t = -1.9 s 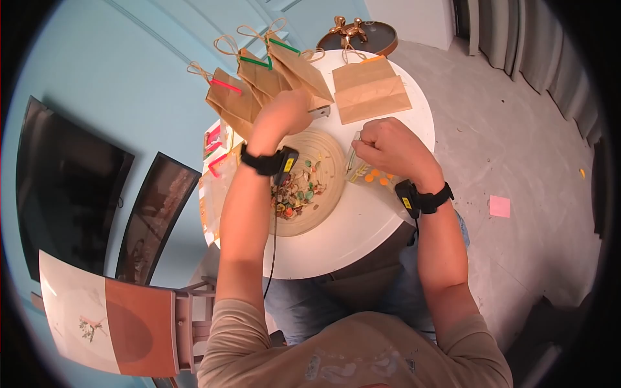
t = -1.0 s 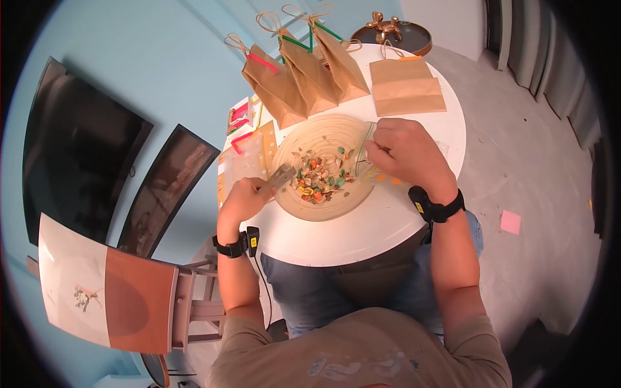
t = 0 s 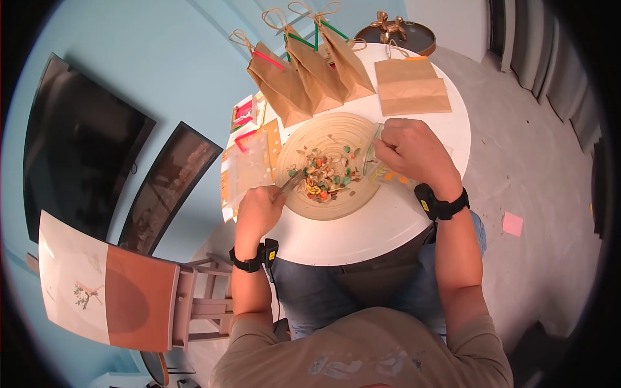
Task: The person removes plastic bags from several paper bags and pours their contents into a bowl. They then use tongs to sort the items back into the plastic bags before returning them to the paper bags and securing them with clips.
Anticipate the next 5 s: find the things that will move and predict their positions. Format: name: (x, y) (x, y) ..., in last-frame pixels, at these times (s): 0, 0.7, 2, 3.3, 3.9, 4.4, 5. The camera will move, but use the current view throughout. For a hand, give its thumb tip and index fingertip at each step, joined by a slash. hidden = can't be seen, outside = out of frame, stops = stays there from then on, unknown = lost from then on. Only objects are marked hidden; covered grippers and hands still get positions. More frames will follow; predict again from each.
metal tongs: (291, 183) (294, 194) (331, 171) (296, 190) (300, 186) (298, 192) (326, 181)
left hand: (283, 197)/(279, 193) (287, 209)/(282, 206) (329, 185)/(318, 186) (295, 202)/(285, 199) (295, 198)/(288, 198) (292, 207)/(283, 202) (321, 194)/(314, 189)

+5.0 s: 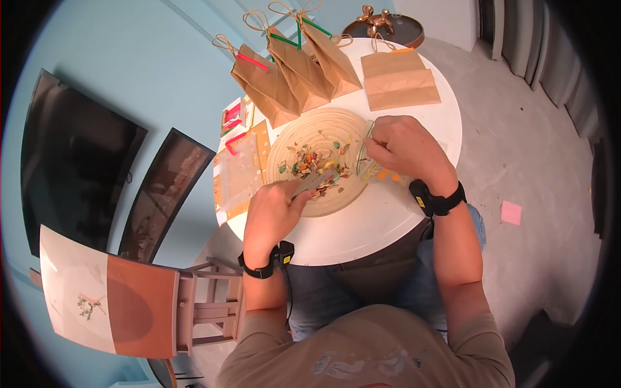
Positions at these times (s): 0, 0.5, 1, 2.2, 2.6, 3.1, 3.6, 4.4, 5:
metal tongs: (310, 181) (316, 177) (318, 184) (295, 169) (281, 179) stops
clear zip bag with orange print: (375, 167) (378, 165) (377, 167) (383, 141) (359, 142) (329, 178) (326, 193) (350, 201) (379, 197)
left hand: (307, 194)/(300, 190) (316, 193)/(303, 187) (311, 197)/(307, 193) (309, 181)/(285, 160) (364, 200)/(340, 168) (304, 191)/(314, 173) (286, 184)/(290, 181) (319, 195)/(321, 185) (364, 179)/(363, 171)
right hand: (371, 142)/(384, 148) (375, 138)/(389, 145) (373, 138)/(388, 146) (394, 116)/(413, 127) (377, 131)/(393, 147) (361, 159)/(370, 111) (350, 163)/(350, 156) (369, 173)/(373, 167) (398, 174)/(402, 163)

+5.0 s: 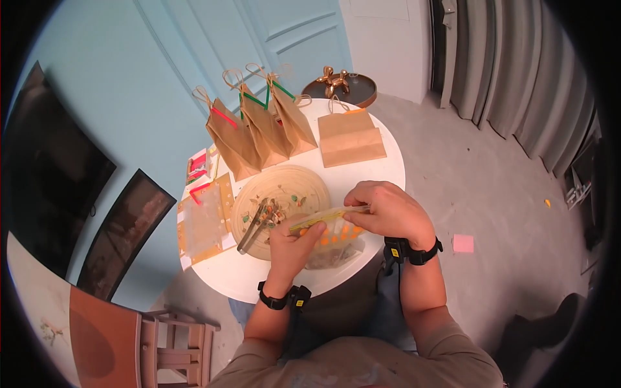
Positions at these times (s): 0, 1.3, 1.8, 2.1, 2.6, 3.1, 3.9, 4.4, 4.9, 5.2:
clear zip bag with orange print: (334, 237) (335, 242) (336, 243) (336, 242) (338, 243) (338, 243) (385, 221) (431, 183) (418, 181) (381, 194)
brown paper bag with orange tape: (350, 138) (350, 138) (350, 138) (350, 138) (350, 138) (350, 138) (350, 138) (359, 147) (358, 175) (333, 192)
left hand: (321, 223)/(320, 217) (329, 232)/(326, 229) (329, 231)/(326, 231) (331, 232)/(327, 227) (332, 232)/(329, 230) (331, 232)/(327, 230) (316, 131)/(323, 130) (350, 149)/(350, 142) (306, 215)/(303, 210) (282, 256)/(277, 251)
right hand: (349, 217)/(352, 209) (342, 225)/(336, 214) (343, 227)/(343, 220) (343, 227)/(343, 221) (344, 227)/(344, 223) (342, 228)/(343, 223) (401, 203)/(406, 204) (439, 165)/(429, 164) (426, 138)/(413, 152) (402, 135)/(385, 139)

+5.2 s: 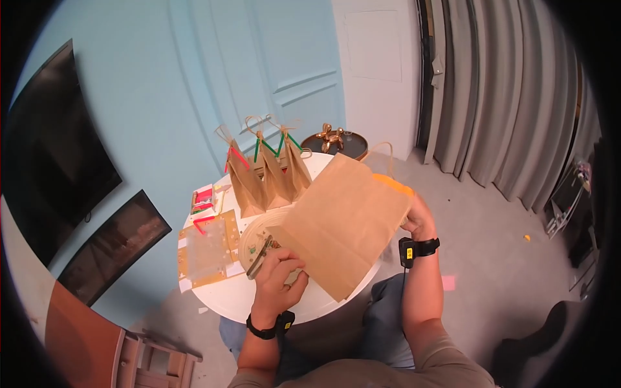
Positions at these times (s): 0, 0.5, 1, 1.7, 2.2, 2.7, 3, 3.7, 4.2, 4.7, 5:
clear zip bag with orange print: (377, 226) (303, 242) (291, 250) (314, 242) (330, 237) (390, 213) (305, 234) (267, 273) (272, 278) (295, 277) (285, 283)
brown paper bag with orange tape: (342, 223) (289, 277) (284, 288) (282, 279) (287, 284) (283, 288) (281, 288) (270, 307) (270, 295) (278, 293) (268, 297)
left hand: (302, 270)/(301, 263) (257, 276)/(241, 250) (262, 306)/(265, 296) (252, 313)/(243, 313) (278, 330)/(263, 332) (287, 316)/(272, 319) (289, 319)/(276, 317) (267, 330)/(252, 316) (275, 325)/(262, 311) (277, 329)/(265, 315) (279, 340)/(263, 324)
right hand: (393, 182)/(380, 186) (321, 265)/(331, 271) (307, 270)/(319, 277) (355, 237)/(368, 247) (341, 257)/(355, 264) (452, 165)/(451, 190) (324, 140)/(326, 167) (274, 268)/(295, 265) (299, 291)/(310, 281) (333, 252)/(349, 261) (321, 267)/(336, 271)

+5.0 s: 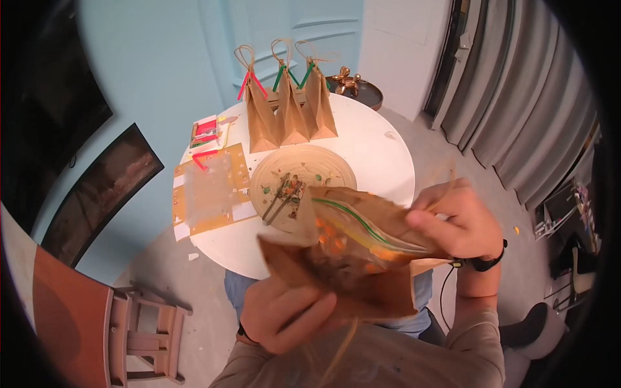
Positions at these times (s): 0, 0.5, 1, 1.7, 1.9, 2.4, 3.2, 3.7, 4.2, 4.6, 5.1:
brown paper bag with orange tape: (351, 260) (368, 251) (350, 234) (360, 219) (399, 161) (371, 95) (348, 97) stops
pink sealing clip: (201, 157) (201, 157) (201, 157) (201, 157) (201, 157) (201, 157) (201, 157) (201, 157) (201, 157) (228, 151) (194, 174)
left hand: (341, 313)/(331, 296) (346, 283)/(296, 256) (311, 226)/(301, 212) (302, 212)/(296, 196) (277, 202)/(269, 190) (265, 195)/(265, 188) (258, 197)/(256, 191) (273, 205)/(270, 201) (234, 202)/(238, 190) (231, 205)/(231, 196) (199, 185)/(209, 177)
right hand: (408, 218)/(416, 225) (410, 228)/(413, 232) (457, 192)/(400, 183) (405, 202)/(399, 192) (442, 140)/(443, 136) (386, 82)/(385, 79) (350, 94)/(365, 88) (266, 138)/(267, 135) (200, 171)/(200, 168) (202, 158)/(201, 159) (235, 153)/(223, 152)

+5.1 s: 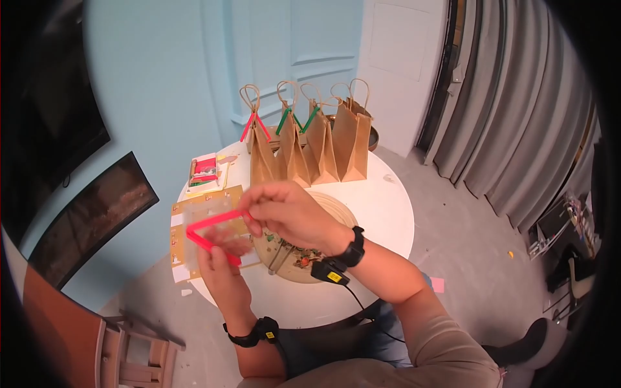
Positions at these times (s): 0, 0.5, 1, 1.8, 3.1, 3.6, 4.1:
pink sealing clip: (207, 230) (299, 220) (406, 120) (357, 98) (345, 116) stops
left hand: (210, 239)/(219, 229) (269, 249)/(265, 242) (283, 248)/(278, 240) (290, 250)/(284, 240) (283, 259)/(280, 255) (274, 268)/(269, 268) (278, 269)/(272, 270)
right hand: (252, 211)/(239, 210) (342, 212)/(333, 211) (407, 136)/(406, 134) (367, 114)/(363, 113) (377, 155)/(378, 150) (353, 221)/(361, 239) (351, 232)/(351, 241)

